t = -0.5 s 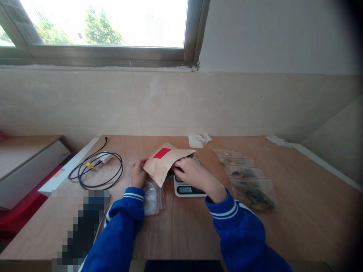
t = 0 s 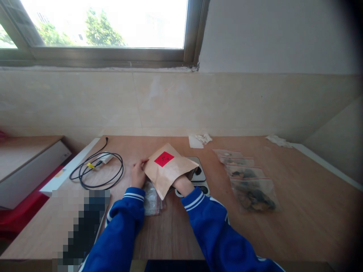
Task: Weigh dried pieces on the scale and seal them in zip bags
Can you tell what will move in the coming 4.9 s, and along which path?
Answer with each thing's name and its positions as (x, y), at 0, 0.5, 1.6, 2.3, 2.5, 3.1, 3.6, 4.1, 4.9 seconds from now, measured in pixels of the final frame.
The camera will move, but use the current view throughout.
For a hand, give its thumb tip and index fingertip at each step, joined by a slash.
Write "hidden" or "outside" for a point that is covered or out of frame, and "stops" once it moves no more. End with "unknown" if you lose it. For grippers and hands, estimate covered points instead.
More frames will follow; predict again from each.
kraft paper pouch with red label: (167, 168) (164, 165) (163, 163) (163, 161) (163, 162) (164, 163) (164, 164) (164, 164) (163, 158)

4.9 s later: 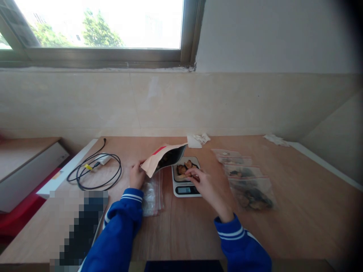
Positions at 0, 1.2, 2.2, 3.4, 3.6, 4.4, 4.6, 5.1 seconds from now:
kraft paper pouch with red label: (161, 159) (162, 157) (161, 157) (165, 167) (164, 166) (163, 159) (160, 149) (152, 142)
rounded tan dried piece: hidden hidden hidden hidden hidden (189, 169) (196, 159) (192, 161)
right hand: (189, 176)/(186, 175) (196, 165)/(201, 166) (180, 162)/(172, 163) unknown

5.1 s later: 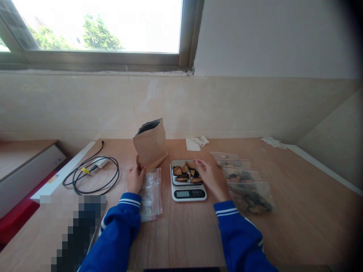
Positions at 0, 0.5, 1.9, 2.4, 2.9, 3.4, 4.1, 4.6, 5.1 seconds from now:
kraft paper pouch with red label: (151, 145) (152, 145) (166, 167) (167, 169) (166, 166) (163, 158) (149, 144) stops
small thin dried sliver: hidden hidden hidden hidden hidden (176, 159) (185, 150) (180, 163) hidden
left hand: (146, 167)/(143, 169) (146, 167)/(143, 165) (148, 170)/(149, 161) (148, 168)/(150, 163) (148, 170)/(150, 163) (147, 172)/(149, 163) (145, 165)/(143, 164) (145, 164)/(141, 161) (144, 164)/(137, 157)
right hand: (197, 162)/(195, 161) (209, 169)/(205, 169) (170, 170)/(164, 169) unknown

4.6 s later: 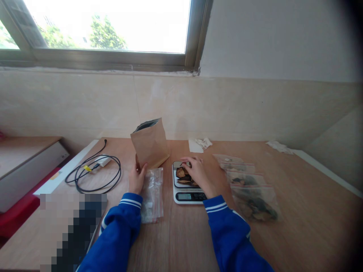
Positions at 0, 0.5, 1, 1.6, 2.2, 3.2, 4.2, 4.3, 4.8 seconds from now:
clear zip bag with red seal: (151, 195) (151, 195) (151, 195) (148, 198) (183, 209) (174, 187) (170, 189) stops
brown dried slice: (198, 183) (198, 183) (198, 183) (198, 183) (198, 183) (199, 183) (198, 169) (192, 166) (164, 181)
left hand: (146, 164)/(142, 160) (146, 164)/(139, 156) (143, 165)/(130, 155) (158, 201)/(158, 189) (175, 207)/(177, 199) (162, 178)/(161, 178) (158, 182)/(157, 181) (159, 183)/(158, 182) (159, 185)/(157, 185)
right hand: (184, 164)/(180, 161) (198, 164)/(192, 161) (220, 194)/(213, 189) (224, 201)/(216, 197) (181, 203)/(177, 205) (203, 187)/(198, 175) (201, 175)/(200, 168) (196, 173)/(194, 165) (188, 172)/(181, 167)

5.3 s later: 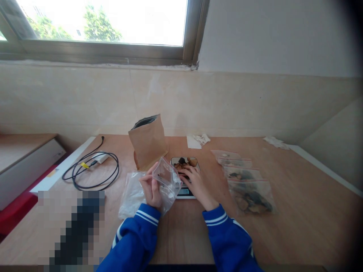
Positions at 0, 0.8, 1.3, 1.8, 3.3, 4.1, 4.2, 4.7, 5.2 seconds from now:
dark dried piece: hidden hidden hidden hidden (187, 161) (175, 176) (174, 177) hidden hidden
long tan dried piece: (183, 176) (188, 162) (175, 173) (164, 182) hidden hidden hidden hidden hidden
left hand: (154, 179)/(154, 179) (156, 181)/(154, 179) (157, 184)/(156, 181) (160, 190)/(156, 186) (154, 185)/(154, 182) stops
right hand: (181, 176)/(178, 171) (190, 164)/(186, 160) (176, 173)/(173, 172) (172, 180)/(168, 175) (185, 162)/(181, 158) (172, 177)/(168, 167) (171, 177)/(167, 166) (182, 166)/(178, 165) (194, 166)/(190, 162)

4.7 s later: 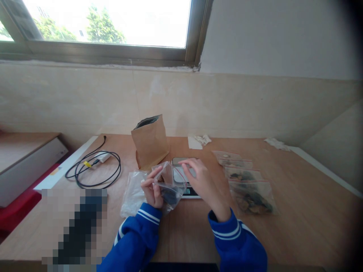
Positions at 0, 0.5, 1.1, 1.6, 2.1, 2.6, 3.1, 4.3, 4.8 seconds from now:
clear zip bag with red seal: (168, 189) (168, 189) (165, 187) (165, 183) (176, 186) (186, 197) (191, 200) (194, 199) (194, 199)
rounded tan dried piece: (193, 162) (193, 163) (171, 167) hidden hidden hidden hidden hidden hidden
left hand: (156, 186)/(155, 183) (156, 185)/(155, 183) (154, 182)/(153, 181) (149, 181)/(148, 179) (152, 185)/(150, 173) (173, 189)/(175, 191) (171, 188)/(174, 191) (170, 188)/(169, 188) (170, 188)/(170, 188)
right hand: (183, 166)/(179, 165) (194, 166)/(191, 162) (173, 169)/(169, 164) (167, 192)/(175, 173) (189, 184)/(185, 185) (203, 188)/(193, 183) (214, 190)/(206, 186) (221, 194)/(216, 192) (222, 194)/(216, 193)

